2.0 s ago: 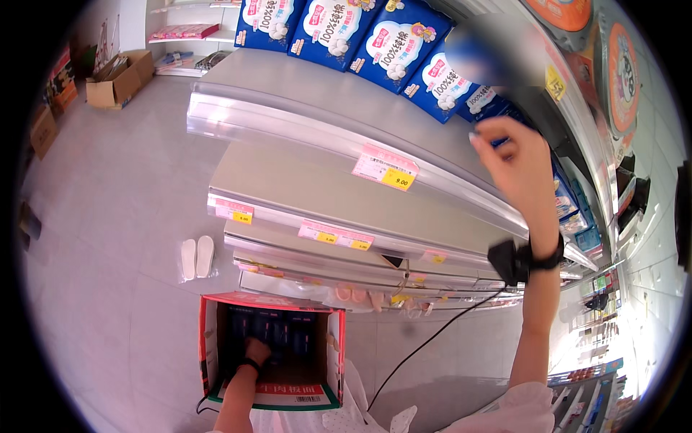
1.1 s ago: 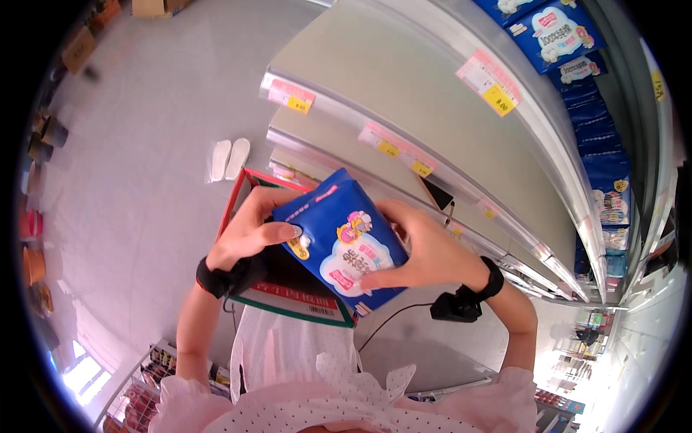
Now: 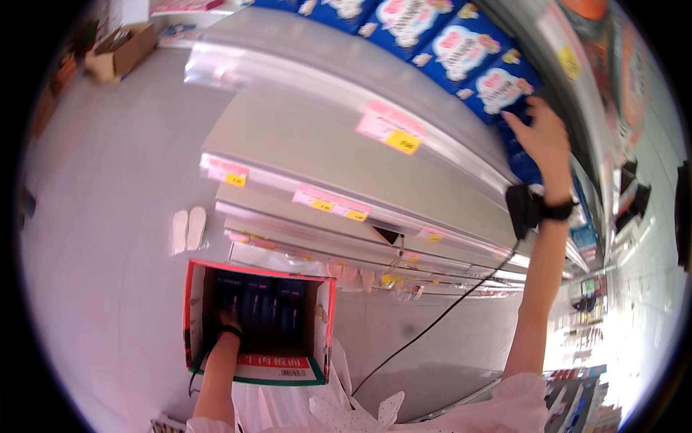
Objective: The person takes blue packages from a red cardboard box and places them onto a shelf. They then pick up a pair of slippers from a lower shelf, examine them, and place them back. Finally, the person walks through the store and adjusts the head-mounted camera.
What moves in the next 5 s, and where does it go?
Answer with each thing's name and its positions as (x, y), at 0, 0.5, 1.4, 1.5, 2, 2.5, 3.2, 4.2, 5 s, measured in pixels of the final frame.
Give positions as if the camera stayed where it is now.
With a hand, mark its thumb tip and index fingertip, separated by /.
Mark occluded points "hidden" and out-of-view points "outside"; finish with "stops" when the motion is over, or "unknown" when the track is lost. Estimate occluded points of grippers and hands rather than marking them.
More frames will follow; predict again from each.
blue cotton pad package: hidden hidden (302, 288) (310, 275) outside outside hidden outside outside
blue cotton pad package: hidden hidden hidden hidden hidden hidden hidden (382, 148) outside
left hand: (233, 314)/(228, 306) (237, 320)/(233, 309) (242, 268)/(260, 276) (260, 294)/(261, 291) (244, 301)/(241, 284) (249, 301)/(245, 291) (245, 320)/(243, 300) (275, 324)/(285, 304) (257, 303)/(261, 290)
right hand: (511, 112)/(532, 101) (466, 291)/(472, 253) (315, 315)/(317, 256) (329, 281)/(325, 217) outside outside (316, 312)/(325, 304) (471, 190)/(450, 138) (418, 185)/(428, 138)

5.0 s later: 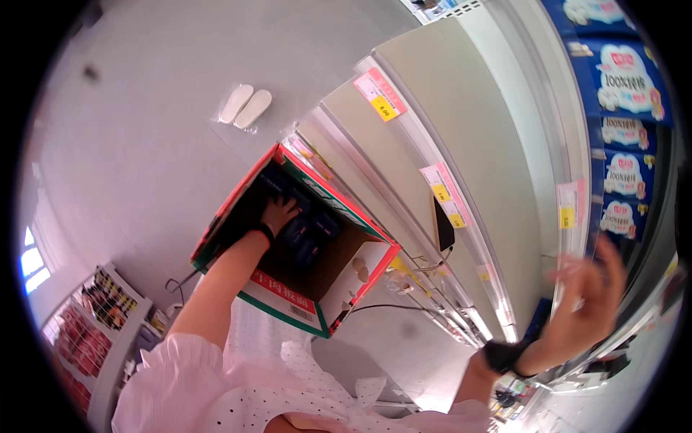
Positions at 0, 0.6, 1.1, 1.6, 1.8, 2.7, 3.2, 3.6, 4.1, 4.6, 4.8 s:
blue cotton pad package: hidden hidden (336, 294) (612, 242) (627, 172) (622, 143) stops
blue cotton pad package: hidden hidden hidden hidden hidden hidden hidden (328, 291) (604, 274) (622, 190) (622, 192)
left hand: (279, 218)/(289, 208) (274, 235)/(287, 214) (297, 264)/(375, 262) (295, 248)/(314, 230) (292, 240)/(298, 230) (295, 225)/(300, 217) (283, 245)/(302, 224) (283, 304)/(352, 255) (311, 259)/(314, 253) (300, 248)/(309, 234) (298, 249)/(307, 236)
right hand: (563, 255)/(591, 231) (463, 291)/(472, 270) (363, 332)/(353, 265) (603, 279)/(603, 246) (635, 196)/(621, 169) (420, 307)/(424, 301) (383, 306)/(388, 296) (347, 315)/(356, 264) (604, 299)/(603, 269) (623, 211)/(635, 209) (603, 272)/(632, 276)

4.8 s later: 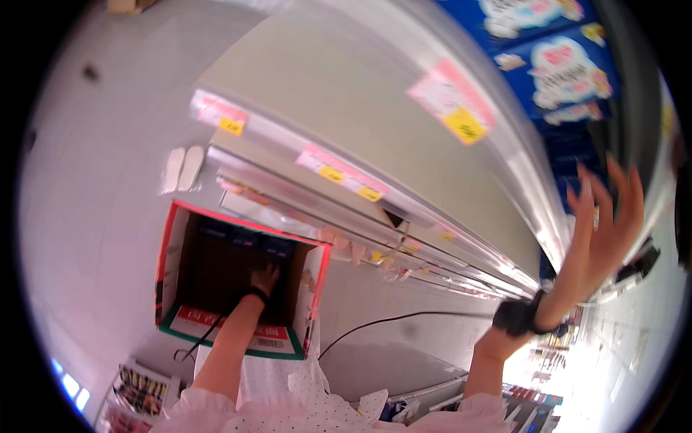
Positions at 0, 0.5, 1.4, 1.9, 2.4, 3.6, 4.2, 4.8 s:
blue cotton pad package: hidden (270, 281) (591, 206) (587, 129) stops
blue cotton pad package: hidden hidden hidden hidden hidden (269, 191) outside outside
left hand: (275, 281)/(280, 265) (261, 297)/(274, 262) (256, 289)/(269, 276) (276, 282)/(285, 269) (227, 240)/(233, 221) (107, 255)/(111, 138) unknown
right hand: (585, 186)/(631, 174) (447, 303)/(448, 284) (598, 233)/(589, 203) (571, 141)/(591, 144) (406, 326)/(424, 286) (345, 300)/(409, 188) outside (507, 28)/(545, 7)

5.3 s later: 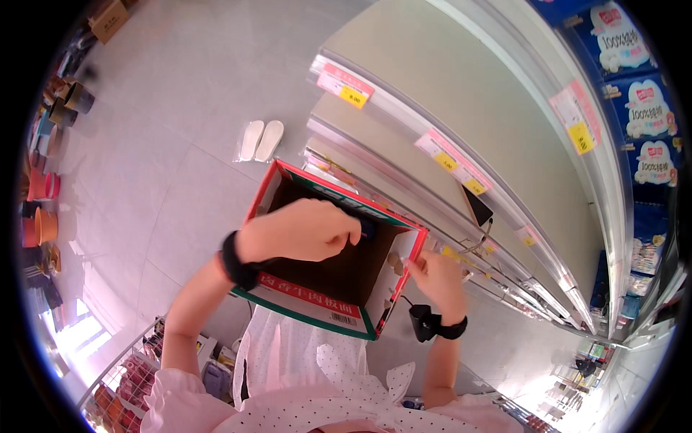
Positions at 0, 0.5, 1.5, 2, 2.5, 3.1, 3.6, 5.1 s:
blue cotton pad package: (328, 213) (328, 213) (374, 265) (408, 325) (650, 108) (636, 123) hidden (625, 82)
blue cotton pad package: (368, 228) (368, 228) (368, 228) (368, 228) (368, 228) (361, 221) (360, 237) (644, 182)
left hand: (334, 239)/(346, 236) (302, 209)/(311, 192) (348, 267)/(338, 235) (391, 333)/(395, 280) (343, 244)/(338, 229) (345, 237)/(348, 218) (345, 241)/(343, 229) (289, 28)/outside
right hand: (410, 261)/(422, 267) (403, 261)/(404, 271) (403, 290)/(426, 255) (413, 341)/(436, 280) (648, 163)/(664, 156) (630, 126)/(651, 120) unknown

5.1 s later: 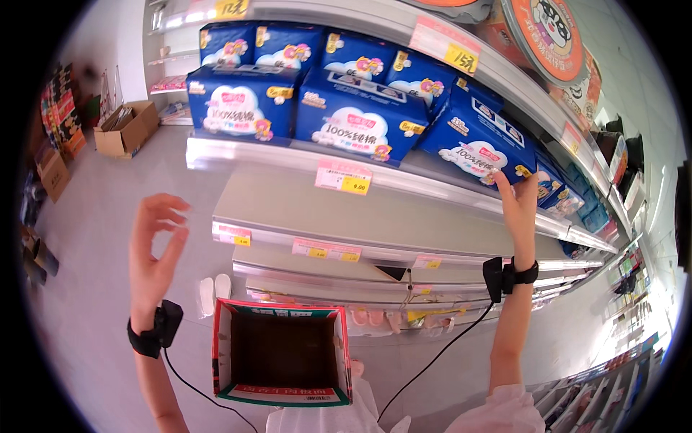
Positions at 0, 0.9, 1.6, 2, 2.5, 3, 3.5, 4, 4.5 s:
blue cotton pad package: (242, 103) (244, 100) (240, 112) (245, 110) (252, 117) (243, 107) stops
blue cotton pad package: (479, 143) (451, 148) (458, 148) (464, 146) (452, 148) (457, 151) stops
left hand: (181, 230)/(179, 203) (220, 97)/(204, 44) (184, 50)/(210, 65) (195, 47)/(218, 61) (232, 60)/(240, 68) (205, 57)/(226, 68) (174, 165)/(182, 131) (226, 347)/(223, 334) (221, 335)/(221, 330)
right hand: (494, 178)/(514, 157) (444, 154)/(462, 115) (453, 152)/(487, 104) (459, 159)/(483, 108) (460, 166)/(479, 118) (463, 206)/(475, 163) (338, 358)/(342, 347) (345, 378)/(352, 372) (334, 373)/(346, 375)

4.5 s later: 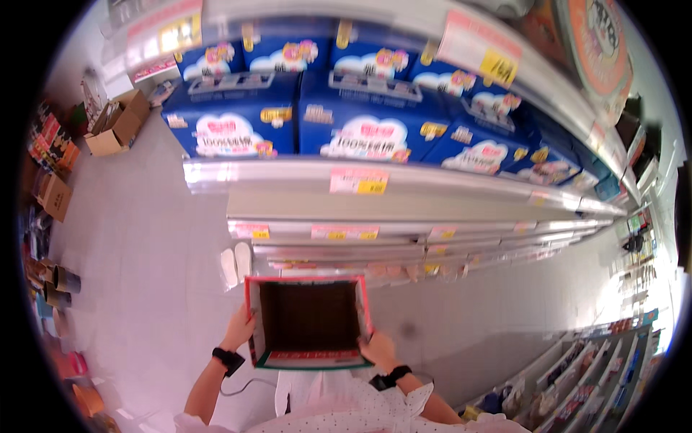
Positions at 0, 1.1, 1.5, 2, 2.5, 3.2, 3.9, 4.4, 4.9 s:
red cardboard box: (309, 322) (275, 331) (226, 328) (190, 348) (212, 348) (209, 335) (169, 285) (170, 297) (170, 297)
gray plastic stool: hidden hidden (280, 313) (327, 316) (357, 320) (404, 318) (388, 310) stops
left hand: (253, 315)/(252, 310) (238, 355)/(241, 352) (194, 366)/(197, 364) (181, 390)/(186, 389) (191, 388)/(198, 388) (185, 374)/(194, 378) (174, 317)/(178, 316) (179, 322)/(188, 330) (216, 304)/(215, 303)
right hand: (359, 337)/(370, 336) (321, 363)/(334, 347) (273, 343)/(280, 336) (317, 323)/(319, 322) (348, 328)/(352, 324) (400, 322)/(403, 320) (308, 374)/(315, 377) (280, 364)/(284, 368) (288, 301)/(290, 298)

